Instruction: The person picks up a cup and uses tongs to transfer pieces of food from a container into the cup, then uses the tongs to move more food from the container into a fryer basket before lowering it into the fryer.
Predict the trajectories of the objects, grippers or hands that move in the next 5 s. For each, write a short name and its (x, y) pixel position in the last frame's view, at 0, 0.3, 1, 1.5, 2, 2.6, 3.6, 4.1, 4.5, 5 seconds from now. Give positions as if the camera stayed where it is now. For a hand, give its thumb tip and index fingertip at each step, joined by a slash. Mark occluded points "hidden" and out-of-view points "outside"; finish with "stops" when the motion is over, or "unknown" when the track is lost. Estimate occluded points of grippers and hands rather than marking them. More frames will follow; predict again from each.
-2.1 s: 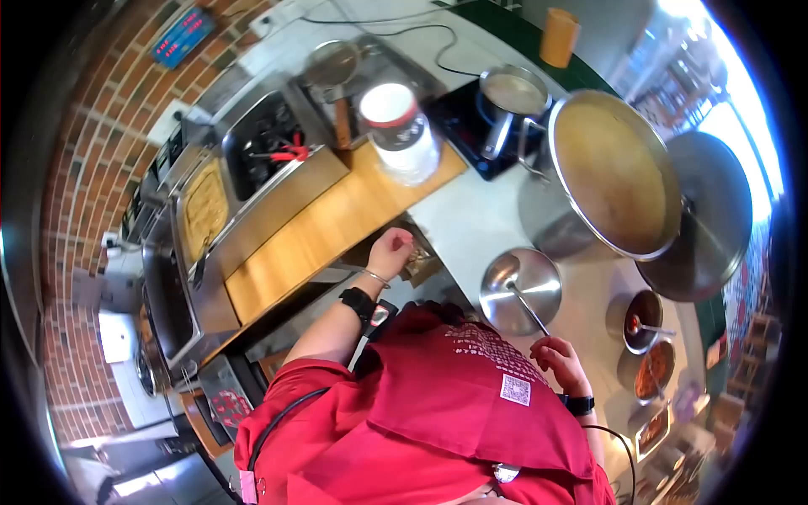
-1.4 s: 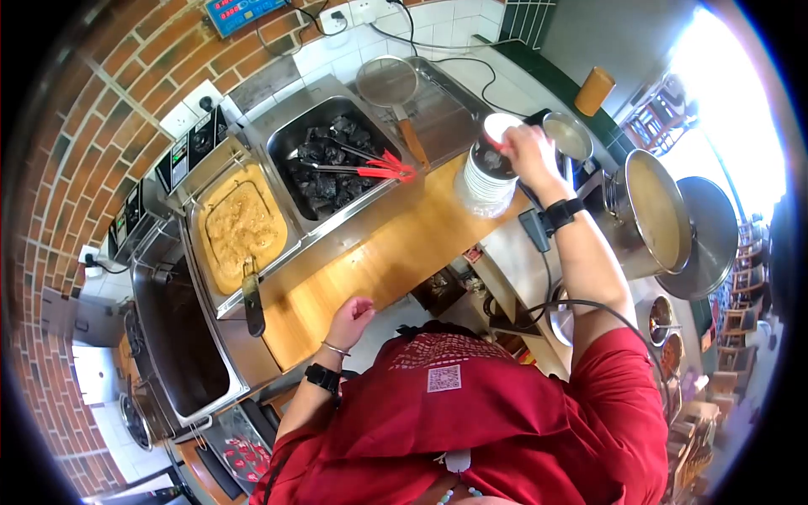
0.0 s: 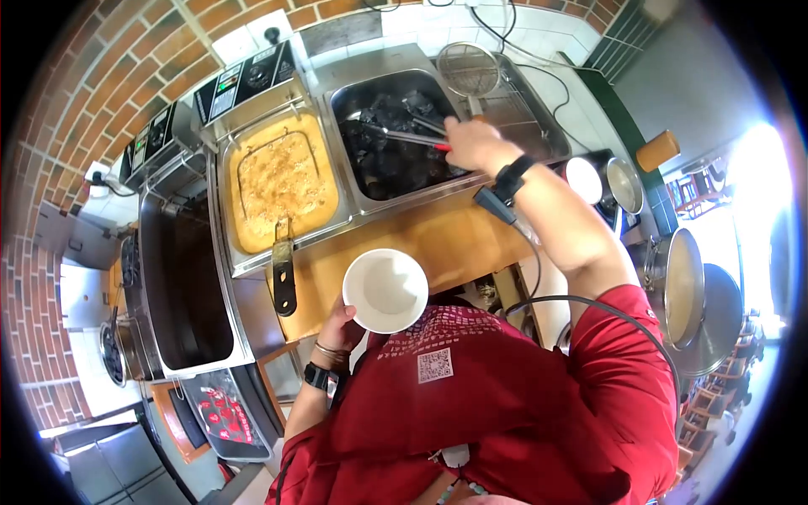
paper cup: (385, 290) (383, 293) (396, 292) (412, 285) (398, 230) (399, 239) (402, 239) (399, 253) (398, 274) (395, 277)
red-handled metal tongs: (414, 134) (451, 109) (429, 115) (440, 135) (461, 140) (461, 224) (463, 239) (485, 165) (418, 128) (398, 137)
black tofu pieces: hidden hidden hidden (391, 148) (388, 148) (388, 251) (396, 250) (399, 260) (397, 277) (388, 277)
left hand: (352, 309)/(366, 277) (347, 312)/(363, 283) (358, 306)/(377, 283) (371, 305)/(387, 273) (359, 266)/(354, 236) (375, 278)/(346, 239) (380, 274)/(355, 242) (368, 285)/(359, 256) (366, 301)/(359, 271) (359, 299)/(355, 269)
right hand: (454, 155)/(458, 133) (470, 121)/(470, 90) (443, 122)/(439, 96) (456, 145)/(474, 140) (510, 162)/(532, 141) (516, 239)/(525, 195) (498, 263)/(517, 233) (523, 198)/(545, 163) (442, 136)/(458, 107) (417, 140)/(440, 117)

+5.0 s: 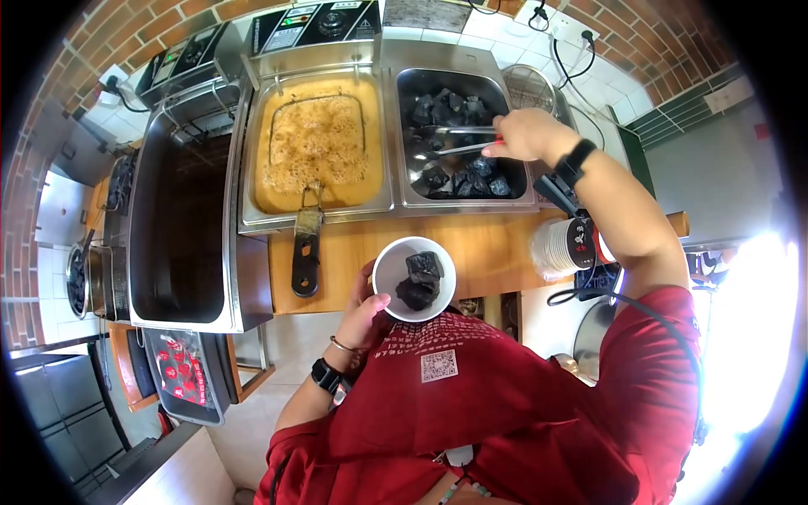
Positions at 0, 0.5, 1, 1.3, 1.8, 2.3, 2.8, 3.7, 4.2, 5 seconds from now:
paper cup: (414, 278) (413, 281) (423, 271) (430, 255) (438, 262) (438, 269) (418, 257) (410, 271) (419, 261) (430, 265)
red-handled metal tongs: (460, 140) (444, 128) (474, 143) (515, 244) (505, 260) (487, 271) (512, 275) (460, 180) (502, 192) (489, 294)
black tofu pieces: hidden (416, 132) (428, 136) (437, 242) (437, 259) (432, 262) (421, 257) (411, 269) (418, 262) hidden
black tofu pieces: hidden hidden hidden hidden hidden hidden hidden (434, 185) (440, 185) (431, 280)
left hand: (387, 297)/(383, 262) (385, 297)/(385, 261) (389, 287)/(387, 256) (400, 275)/(391, 245) (409, 284)/(397, 247) (418, 289)/(402, 248) (390, 277)/(389, 251) (383, 292)/(381, 265) (393, 282)/(389, 255) (406, 288)/(393, 256)
right hand: (486, 152)/(511, 138) (469, 130)/(491, 122) (506, 161)/(523, 161) (555, 265)/(578, 242) (549, 279)/(571, 266) (514, 286)/(535, 285) (565, 300)/(593, 269) (490, 190)/(504, 185) (544, 220)/(566, 210) (530, 314)/(551, 298)

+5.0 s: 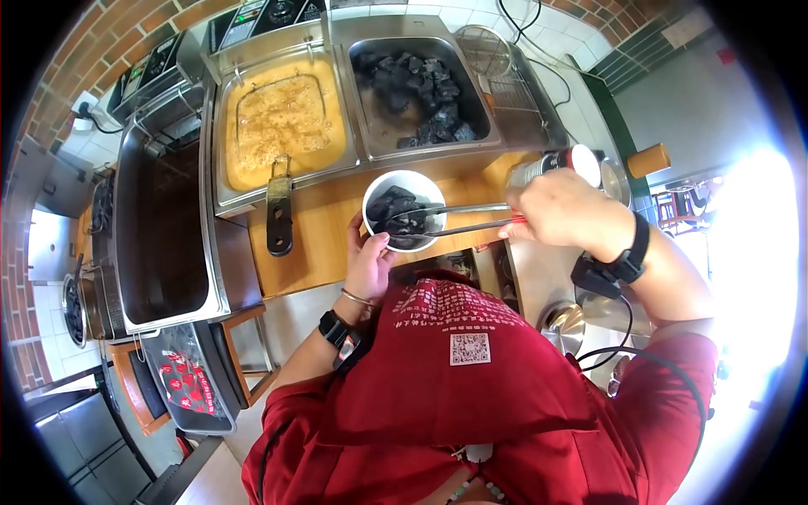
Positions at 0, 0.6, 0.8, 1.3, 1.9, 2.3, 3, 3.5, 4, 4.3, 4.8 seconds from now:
paper cup: (404, 211) (396, 222) (388, 226) (390, 212) (393, 210) (391, 223) (391, 221) (386, 220) (409, 225) (424, 244) (430, 249)
red-handled metal tongs: (465, 220) (436, 93) (428, 96) (457, 123) (504, 164) (466, 83) (452, 84) (458, 91) (461, 207) (461, 232) (470, 229)
black tofu pieces: (403, 216) (394, 225) (386, 230) (387, 218) (393, 214) (389, 224) (390, 225) (384, 222) hidden hidden hidden
left hand: (383, 236)/(367, 210) (373, 246)/(360, 222) (367, 251)/(356, 229) (366, 237)/(359, 215) (371, 234)/(366, 212) (369, 245)/(363, 224) (370, 244)/(361, 225) (363, 242)/(357, 221) (382, 247)/(375, 214) (398, 262)/(394, 231) (399, 260)/(407, 229)
right hand: (511, 232)/(530, 215) (468, 103)/(493, 90) (449, 104)/(473, 99) (498, 133)/(528, 143) (547, 184)/(574, 173) (492, 97)/(512, 82) (477, 86)/(494, 76) (490, 103)/(508, 99) (502, 223)/(523, 219) (498, 251)/(517, 238) (511, 244)/(533, 223)

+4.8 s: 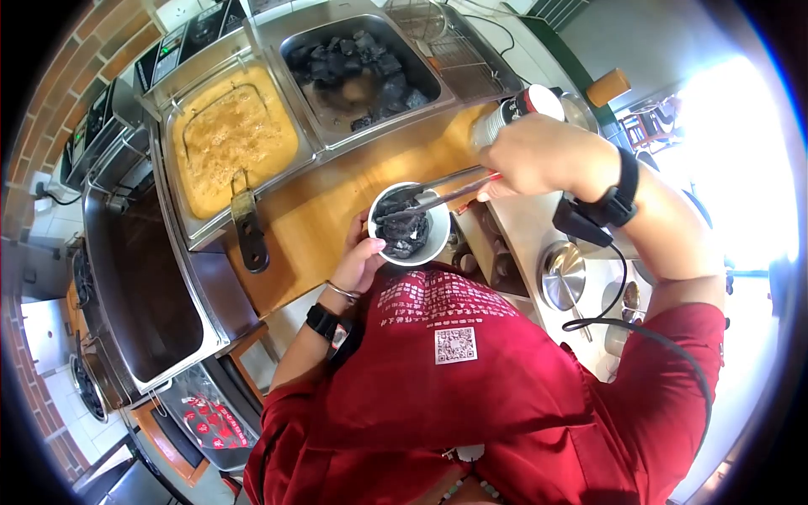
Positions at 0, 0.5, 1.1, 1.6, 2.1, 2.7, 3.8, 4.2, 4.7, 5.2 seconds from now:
paper cup: (409, 223) (415, 230) (455, 238) (530, 286) (552, 297) (552, 277) (560, 220) (588, 342) (596, 369) (596, 369)
red-handled metal tongs: (443, 192) (487, 212) (544, 241) (574, 296) (610, 313) (604, 298) (611, 332) (623, 393) (612, 388) (595, 318)
left hand: (380, 243)/(380, 209) (381, 242)/(391, 208) (430, 242)/(437, 221) (520, 281)/(523, 266) (545, 292)/(550, 277) (546, 275)/(545, 262) (543, 220)/(542, 220) (589, 331)/(587, 330) (608, 341)/(608, 337) (543, 126)/(546, 118)
right hand: (489, 197)/(507, 170) (534, 234)/(556, 228) (576, 269)/(588, 270) (591, 319)/(601, 313) (623, 338)/(630, 334) (612, 324)/(620, 325) (603, 361)/(602, 368) (608, 407)/(600, 411) (597, 404)/(590, 404) (591, 346)/(588, 345)

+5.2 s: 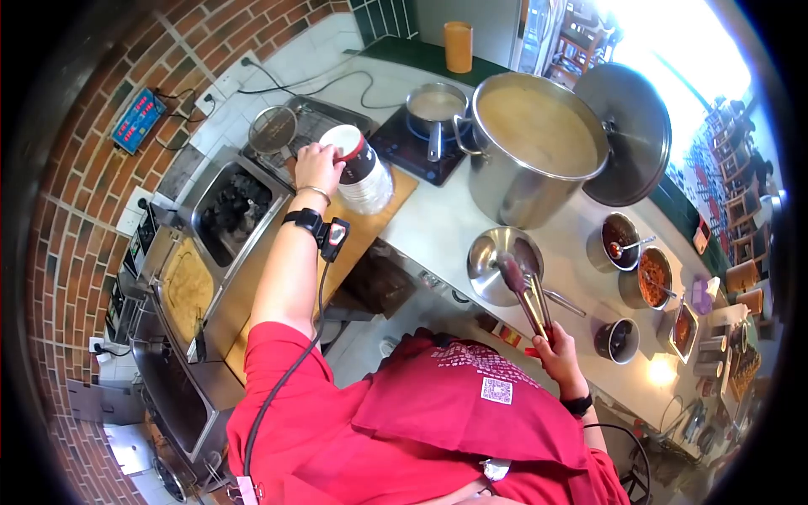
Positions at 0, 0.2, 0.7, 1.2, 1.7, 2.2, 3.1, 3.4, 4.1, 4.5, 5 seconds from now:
paper cup: (347, 153) (341, 138) (327, 130) (314, 284) (264, 314) (251, 306) (254, 304) (236, 294) (228, 287) stops
red-handled metal tongs: (529, 299) (515, 289) (494, 254) (289, 215) (221, 195) (212, 194) (225, 210) (210, 201) (203, 246) (209, 250) (208, 269)
black tofu pieces: hidden hidden hidden hidden hidden (202, 222) (210, 221) (189, 226) (194, 290) (195, 294) (213, 290)
left hand: (341, 163)/(336, 155) (337, 143)/(336, 138) (276, 144)/(277, 145) (261, 304)/(271, 276) (226, 332)/(247, 309) (218, 323)/(237, 306) (223, 328)/(238, 308) (208, 322)/(221, 307) (211, 313)/(206, 303) (211, 310)/(201, 298) (215, 305)/(202, 292)
right hand: (534, 336)/(538, 334) (521, 333)/(528, 330) (493, 297)/(495, 290) (317, 265)/(321, 249) (236, 200)/(248, 177) (219, 187)/(226, 168) (231, 208)/(245, 193) (225, 197)/(236, 179) (212, 214)/(200, 197) (214, 222)/(204, 201) (218, 242)/(214, 229)

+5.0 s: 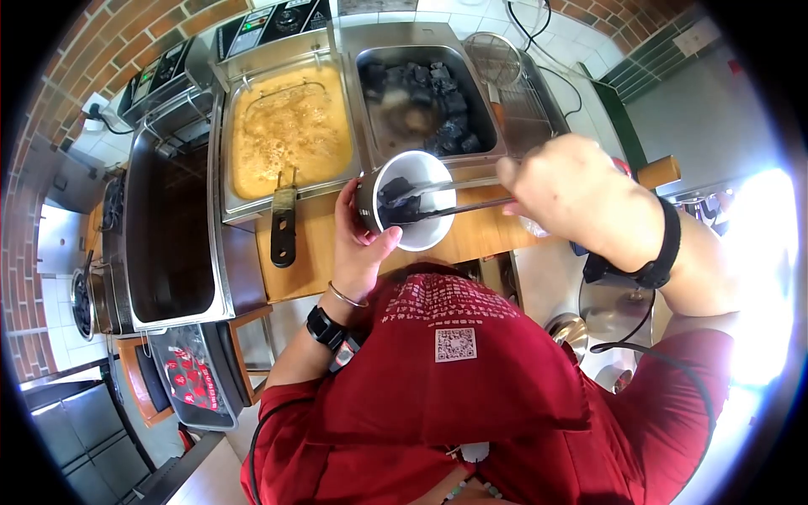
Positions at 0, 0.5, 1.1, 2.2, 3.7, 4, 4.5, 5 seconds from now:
paper cup: (408, 201) (407, 193) (383, 178) (392, 206) (372, 184) (389, 202) (388, 206) (383, 170)
red-handled metal tongs: (457, 198) (456, 194) (508, 171) (444, 68) (493, 91) (448, 75) (444, 81) (486, 102)
black tofu pieces: (398, 202) (388, 198) (376, 188) (394, 211) hidden hidden hidden hidden
black tofu pieces: hidden hidden hidden (418, 76) (376, 176) (390, 190) (391, 195) (378, 168)
left hand: (398, 230)/(362, 179) (404, 224)/(353, 177) (367, 211)/(335, 173) (365, 229)/(361, 207) (342, 208)/(344, 183) (355, 224)/(359, 198) (353, 228)/(357, 202) (357, 193)/(346, 174)
right hand: (525, 203)/(532, 183) (490, 216)/(517, 209) (564, 185)/(597, 201) (468, 74)/(481, 59) (545, 115)/(561, 109) (474, 88)/(499, 81) (466, 91)/(490, 97) (535, 132)/(553, 130)

